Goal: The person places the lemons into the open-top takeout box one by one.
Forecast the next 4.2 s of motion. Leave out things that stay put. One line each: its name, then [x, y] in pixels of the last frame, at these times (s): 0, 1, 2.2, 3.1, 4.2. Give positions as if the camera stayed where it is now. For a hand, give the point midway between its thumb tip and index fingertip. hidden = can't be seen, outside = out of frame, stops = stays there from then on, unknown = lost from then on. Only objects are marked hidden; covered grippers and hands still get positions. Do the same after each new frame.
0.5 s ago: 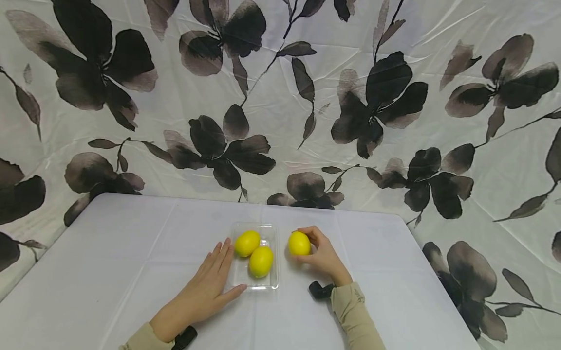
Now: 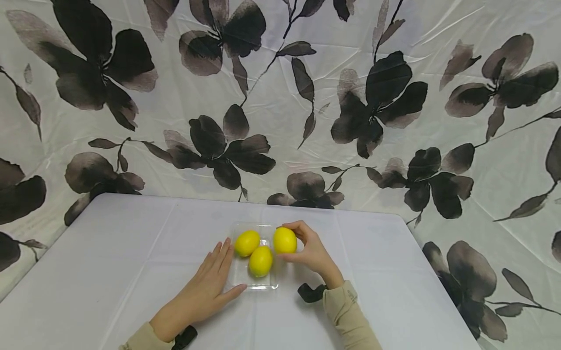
yellow lemon: [285, 240] [248, 264] [243, 270] stops
right hand: [273, 240] [233, 264] [230, 269] [232, 271] [245, 258]

